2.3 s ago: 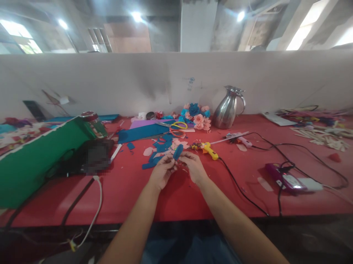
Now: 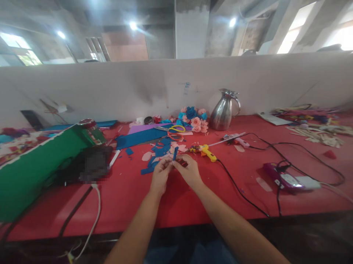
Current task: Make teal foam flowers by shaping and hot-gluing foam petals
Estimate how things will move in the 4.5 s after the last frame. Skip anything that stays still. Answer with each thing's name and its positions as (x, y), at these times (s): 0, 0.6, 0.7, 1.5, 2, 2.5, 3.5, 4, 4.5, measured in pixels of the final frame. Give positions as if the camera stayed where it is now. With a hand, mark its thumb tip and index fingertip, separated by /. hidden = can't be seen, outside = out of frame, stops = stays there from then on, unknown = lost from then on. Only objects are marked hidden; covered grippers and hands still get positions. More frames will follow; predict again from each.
teal foam flower bud: (175, 153) (173, 155) (172, 154) (131, 151) (146, 154) (149, 150) (155, 159) (158, 159) (169, 158)
teal foam petal: hidden hidden hidden (157, 167) (158, 167) (166, 161) (172, 167) (174, 165) (176, 170)
left hand: (175, 163)/(173, 161) (176, 164)/(174, 163) (176, 164)/(173, 164) (139, 158)/(135, 159) (148, 162)/(148, 161) (157, 155)/(155, 155) (174, 161)/(173, 158) (174, 161)/(172, 164) (174, 164)/(173, 165)
right hand: (174, 162)/(174, 162) (174, 162)/(173, 162) (174, 163)/(172, 163) (166, 170)/(163, 171) (167, 168)/(166, 169) (172, 164)/(172, 166) (172, 163)/(173, 163) (178, 160)/(178, 159) (203, 155)/(205, 154)

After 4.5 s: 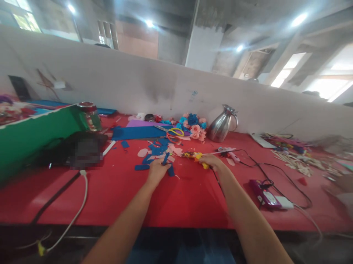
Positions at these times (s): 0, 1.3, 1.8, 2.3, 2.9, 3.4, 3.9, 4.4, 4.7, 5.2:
teal foam flower bud: (166, 158) (168, 158) (170, 164) (170, 162) (163, 160) (163, 154) (166, 152) (173, 154) (175, 155) (176, 154)
teal foam petal: (171, 171) (172, 172) (172, 172) (172, 172) (173, 171) (175, 163) (180, 152) (180, 154) stops
yellow hot glue gun: (201, 158) (193, 169) (192, 168) (193, 167) (199, 160) (202, 163) stops
left hand: (170, 165)/(169, 166) (170, 166)/(169, 167) (170, 170)/(169, 170) (170, 170)/(168, 170) (172, 169)/(171, 168) (173, 164)/(168, 161) (171, 157)/(171, 163) (177, 162)/(176, 167) stops
right hand: (199, 162)/(201, 161) (190, 176)/(188, 171) (190, 174)/(188, 169) (192, 173)/(190, 169) (196, 158)/(198, 161) (177, 159)/(175, 163) (185, 149)/(180, 151) (184, 152)/(180, 153) (183, 153)/(179, 154) (182, 153)/(178, 158)

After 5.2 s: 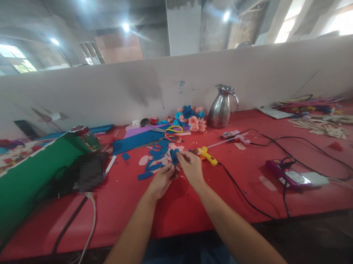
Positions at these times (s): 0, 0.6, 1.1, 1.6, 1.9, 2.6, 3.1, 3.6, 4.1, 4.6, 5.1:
left hand: (177, 167)/(177, 170) (176, 167)/(175, 169) (174, 166)/(175, 168) (174, 165)/(174, 164) (173, 165)/(172, 165) (173, 166)/(170, 167) stops
right hand: (178, 153)/(176, 159) (181, 155)/(177, 154) (177, 164)/(173, 162) (175, 164)/(172, 162) (174, 164)/(171, 162) (172, 166)/(170, 163) (176, 161)/(173, 154) (172, 167)/(167, 164) (170, 168)/(168, 167) (170, 167)/(168, 166) (172, 165)/(169, 163)

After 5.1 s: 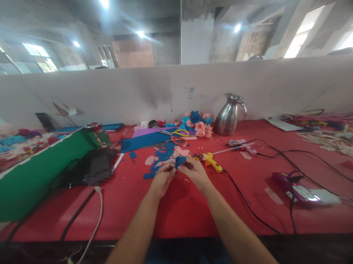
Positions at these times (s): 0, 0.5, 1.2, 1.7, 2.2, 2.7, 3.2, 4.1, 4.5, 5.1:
teal foam flower bud: (180, 161) (181, 164) (178, 160) (182, 163) (177, 159) (174, 155) (173, 158) (173, 158) (175, 158) (177, 157)
right hand: (179, 166)/(177, 164) (185, 161)/(180, 157) (191, 156)/(188, 154) (186, 159)/(184, 159) (187, 161)/(186, 159) (174, 170)/(175, 171) (173, 171)/(175, 172) (179, 164)/(178, 164) stops

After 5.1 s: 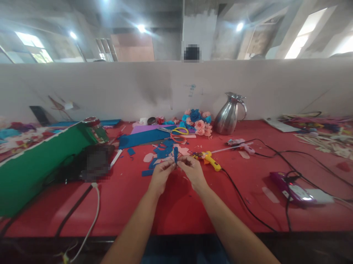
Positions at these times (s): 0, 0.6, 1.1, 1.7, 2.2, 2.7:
right hand: (178, 163)/(178, 162) (178, 162)/(178, 161) (174, 165)/(173, 162) (175, 164)/(174, 162) (175, 166)/(172, 165) (174, 168)/(171, 170)

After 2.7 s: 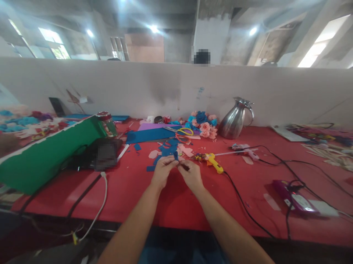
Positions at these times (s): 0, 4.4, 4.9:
teal foam flower bud: (176, 156) (129, 152) (159, 156)
left hand: (178, 162)/(179, 162) (137, 155)/(136, 155) (164, 157)/(164, 157)

